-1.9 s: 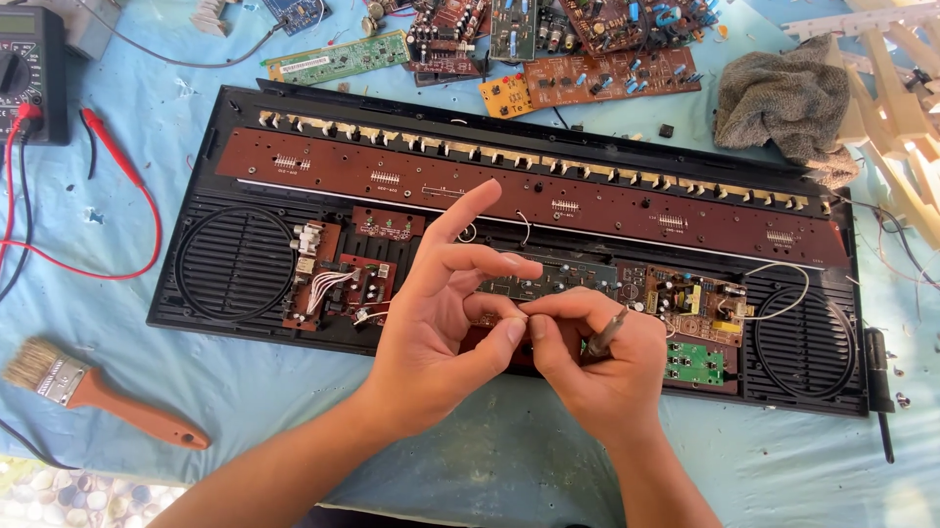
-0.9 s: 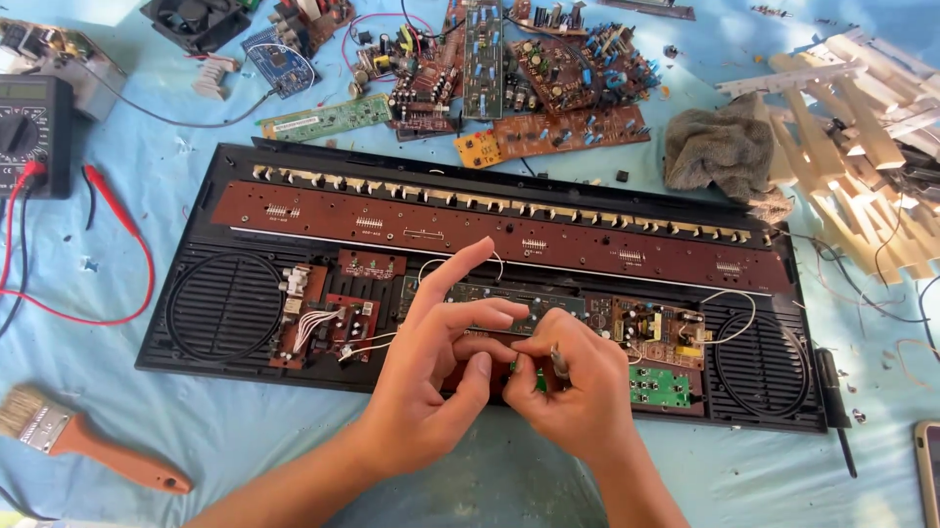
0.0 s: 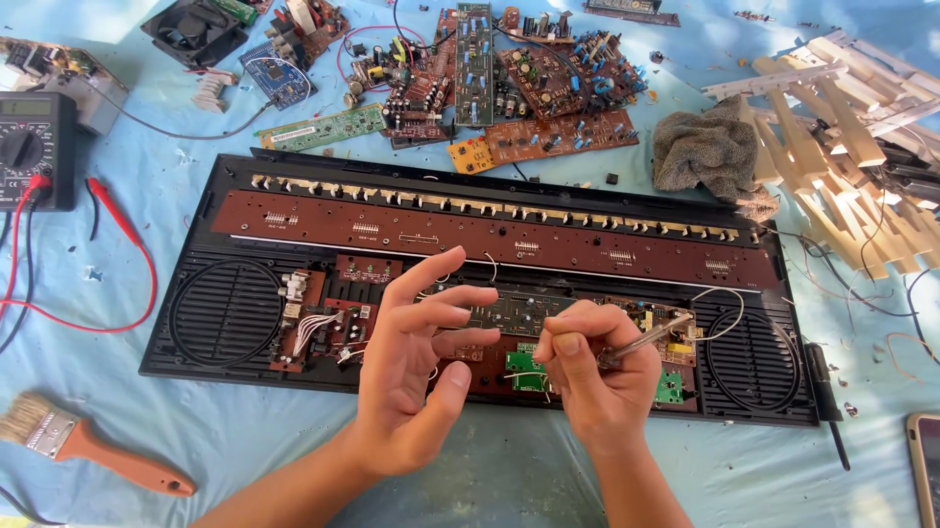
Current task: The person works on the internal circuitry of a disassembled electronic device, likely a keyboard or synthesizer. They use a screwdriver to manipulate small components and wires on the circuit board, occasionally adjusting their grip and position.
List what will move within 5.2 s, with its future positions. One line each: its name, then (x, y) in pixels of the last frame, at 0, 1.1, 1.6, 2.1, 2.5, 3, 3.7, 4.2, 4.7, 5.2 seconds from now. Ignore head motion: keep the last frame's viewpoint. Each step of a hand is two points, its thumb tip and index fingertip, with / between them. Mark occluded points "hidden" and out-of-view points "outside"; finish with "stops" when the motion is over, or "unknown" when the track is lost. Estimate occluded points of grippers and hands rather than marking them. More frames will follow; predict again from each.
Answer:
clear-handled tester screwdriver: (634, 346) (514, 382) (509, 356) (522, 348) (517, 363) (523, 358) (562, 358) (585, 359) (597, 356) (507, 340)
left hand: (455, 363)/(464, 323) (417, 412)/(473, 313) (388, 453)/(484, 317) (389, 462)/(483, 326) (387, 441)/(478, 317) (399, 461)/(483, 334) (453, 507)/(498, 366) (492, 400)/(496, 374) (493, 394)/(497, 359) (447, 348)/(452, 335)
right hand: (569, 336)/(553, 328) (489, 358)/(479, 342) (508, 345)/(504, 337) (512, 341)/(506, 342) (506, 353)/(497, 343) (517, 349)/(513, 343) (539, 323)/(522, 334) (560, 316)/(536, 320) (575, 311)/(562, 309) (512, 352)/(523, 313)

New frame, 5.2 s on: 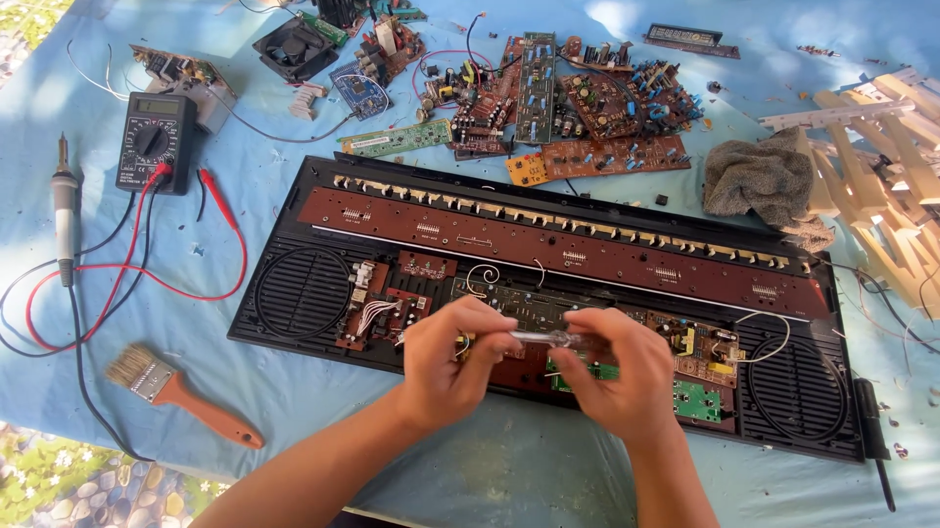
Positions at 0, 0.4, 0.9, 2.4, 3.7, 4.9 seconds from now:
clear-handled tester screwdriver: (555, 339) (616, 316) (599, 302) (581, 304) stops
left hand: (504, 337)/(508, 327) (540, 339)/(526, 330) (511, 292)/(524, 281) (544, 334)/(519, 329) stops
right hand: (557, 352)/(570, 318) (654, 319)/(637, 304) (616, 309)/(656, 284) (592, 310)/(614, 284) (586, 315)/(602, 288) (587, 310)/(599, 290)

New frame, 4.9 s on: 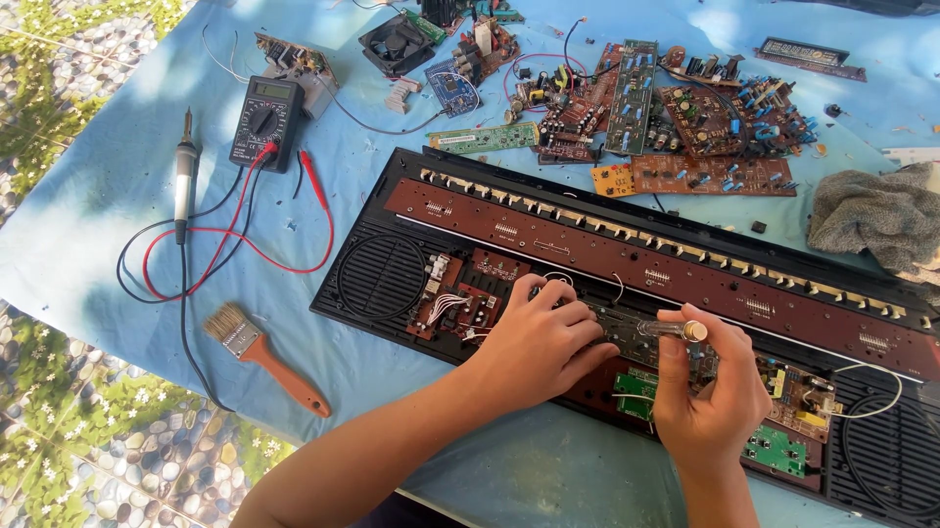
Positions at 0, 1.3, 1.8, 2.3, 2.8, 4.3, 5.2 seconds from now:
right hand: (674, 334)/(690, 314) (671, 339)/(682, 316) (659, 341)/(672, 324) stops

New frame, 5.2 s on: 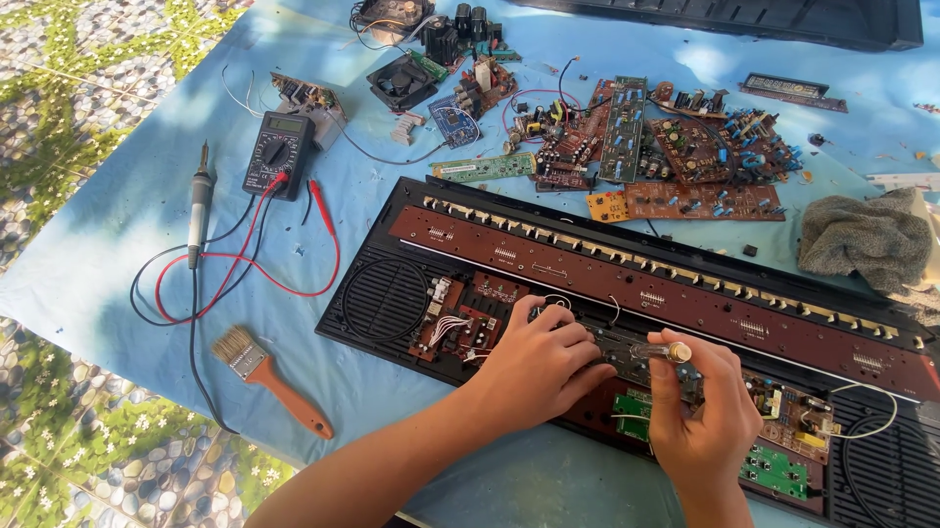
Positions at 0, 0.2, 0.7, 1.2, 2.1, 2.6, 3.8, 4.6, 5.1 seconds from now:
right hand: (662, 359)/(667, 340) (653, 363)/(670, 340) (648, 363)/(666, 348) (647, 363)/(663, 349) (659, 362)/(676, 336) (639, 366)/(663, 347) (654, 359)/(663, 343) (663, 360)/(668, 339) (662, 361)/(665, 339)

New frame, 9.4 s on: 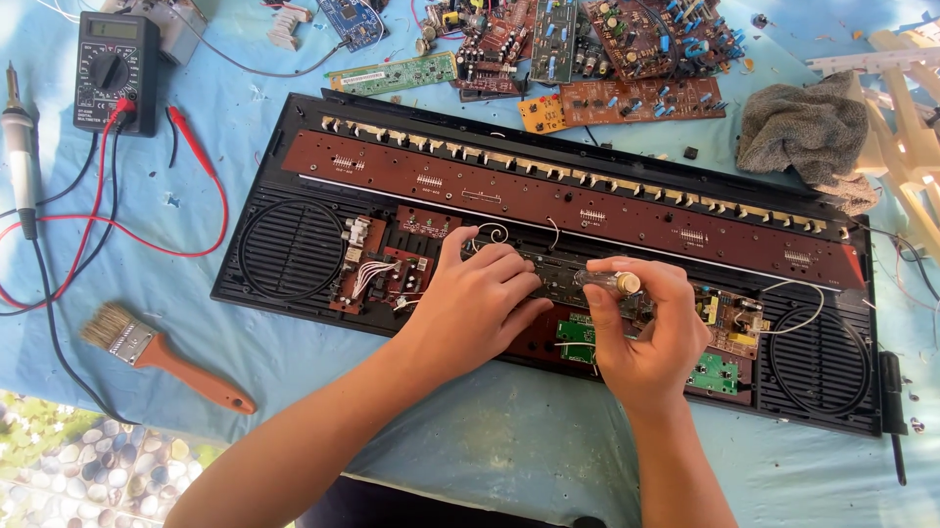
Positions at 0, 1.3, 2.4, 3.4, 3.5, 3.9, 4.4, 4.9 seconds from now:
clear-handled tester screwdriver: (601, 280) (632, 274) (639, 278) (622, 270) (624, 267) (617, 270) stops
right hand: (590, 278)/(618, 270) (634, 278)/(640, 262) (638, 280)/(647, 265) (619, 271)/(641, 261) (617, 269)/(641, 259) (604, 269)/(635, 261) (608, 270)/(629, 257) (615, 267)/(624, 251)

